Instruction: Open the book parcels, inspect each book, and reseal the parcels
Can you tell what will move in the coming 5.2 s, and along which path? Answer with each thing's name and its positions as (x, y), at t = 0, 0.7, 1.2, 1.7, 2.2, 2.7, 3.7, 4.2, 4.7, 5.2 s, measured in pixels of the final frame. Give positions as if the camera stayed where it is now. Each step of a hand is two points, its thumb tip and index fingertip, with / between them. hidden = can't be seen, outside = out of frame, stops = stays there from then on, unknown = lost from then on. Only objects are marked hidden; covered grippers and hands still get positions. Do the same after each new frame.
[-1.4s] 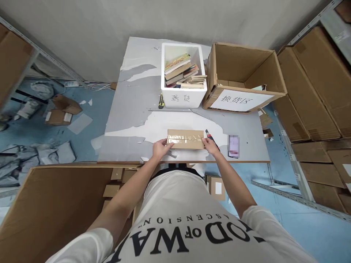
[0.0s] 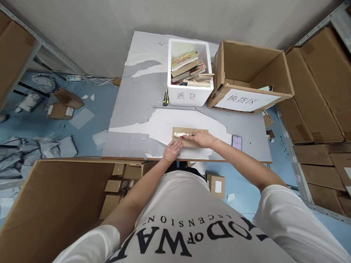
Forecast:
red and black utility knife: (192, 136) (220, 141) (222, 143) (216, 146) (218, 148) (224, 152) (217, 146) (217, 146) (217, 146) (222, 152)
left hand: (177, 148)/(184, 145) (177, 148)/(184, 145) (184, 149)/(185, 144) (189, 148)/(186, 129) stops
right hand: (194, 139)/(183, 137) (229, 144)/(211, 140) (226, 148)/(223, 140) (218, 150)/(218, 142) (219, 154)/(217, 145) (226, 156)/(226, 148) (218, 151)/(219, 142) (217, 152)/(218, 143) (219, 153)/(218, 143) (221, 158)/(222, 148)

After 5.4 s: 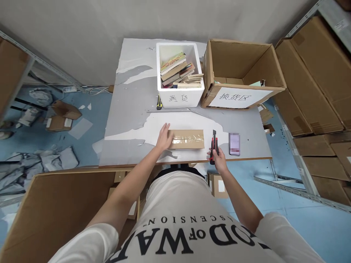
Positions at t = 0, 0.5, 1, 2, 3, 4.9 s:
red and black utility knife: (214, 146) (208, 140) (197, 120) (199, 154) (209, 136) (217, 142)
left hand: (174, 134)/(170, 125) (168, 137)/(168, 134) (181, 157)/(176, 157) (180, 124)/(179, 120) (171, 142)/(172, 127) (179, 141)/(177, 129)
right hand: (214, 149)/(213, 146) (208, 140)/(208, 139) (196, 120)/(197, 120) (198, 156)/(198, 154) (208, 139)/(209, 133) (217, 148)/(219, 141)

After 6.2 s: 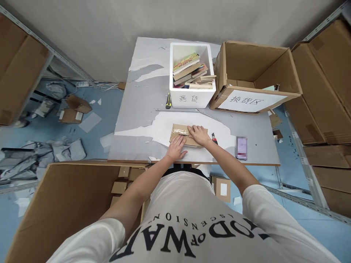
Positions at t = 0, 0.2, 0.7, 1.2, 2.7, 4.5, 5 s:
translucent white wrapping sheet: hidden hidden hidden hidden (193, 135) hidden (188, 130)
left hand: (187, 151)/(186, 139) (187, 152)/(186, 139) (186, 154)/(187, 139) (185, 153)/(187, 139) (172, 142)/(178, 130) (188, 150)/(175, 132) (187, 149)/(175, 132)
right hand: (189, 136)/(188, 127) (189, 134)/(187, 126) (190, 129)/(188, 128) (193, 120)/(197, 122) (197, 147)/(191, 145) unknown

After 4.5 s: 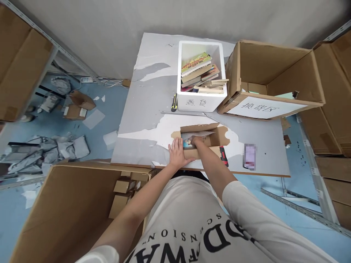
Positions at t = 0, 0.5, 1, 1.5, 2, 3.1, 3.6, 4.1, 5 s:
small taped cardboard box: (200, 141) (200, 140) (196, 131) (199, 134) stops
small blue cartoon book: hidden (193, 140) (206, 141) (213, 171) (216, 166) (218, 155) (218, 156) (221, 164) (216, 158)
translucent white wrapping sheet: hidden (195, 137) (217, 143) (228, 173) (234, 160) hidden (154, 170) stops
left hand: (195, 158)/(181, 138) (193, 156)/(181, 137) (190, 143)/(182, 129) (214, 162)/(211, 160) (212, 161)/(210, 157) unknown

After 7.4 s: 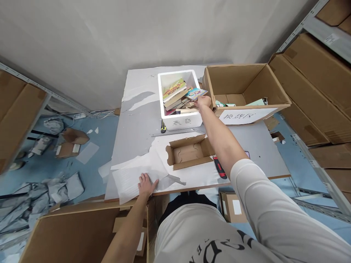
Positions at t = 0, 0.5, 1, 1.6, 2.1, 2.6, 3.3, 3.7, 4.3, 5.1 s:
small taped cardboard box: (189, 152) (189, 152) (191, 150) (195, 164) (196, 167) (199, 162) (196, 159) (196, 160) stops
red and black utility knife: (219, 167) (219, 167) (219, 167) (219, 167) (219, 167) (223, 160) (229, 148) (220, 153) (207, 160) (226, 159)
translucent white wrapping sheet: (138, 178) (159, 172) (161, 178) (164, 188) (169, 182) (179, 173) (186, 178) stops
left hand: (155, 180)/(144, 175) (174, 175)/(159, 168) unknown

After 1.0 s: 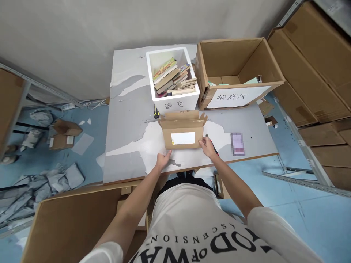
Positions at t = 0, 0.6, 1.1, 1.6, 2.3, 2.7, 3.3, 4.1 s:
small taped cardboard box: (183, 131) (188, 145) (188, 146) (191, 142) (189, 140) (188, 141) (189, 141) (191, 141)
red and black utility knife: (213, 146) (213, 146) (213, 146) (216, 140) (221, 129) (213, 134) (199, 141) (218, 141)
translucent white wrapping sheet: (155, 159) (158, 167) (161, 160) (171, 152) (179, 158) stops
right hand: (199, 142)/(200, 141) (206, 156)/(204, 155) (206, 153)/(205, 151) unknown

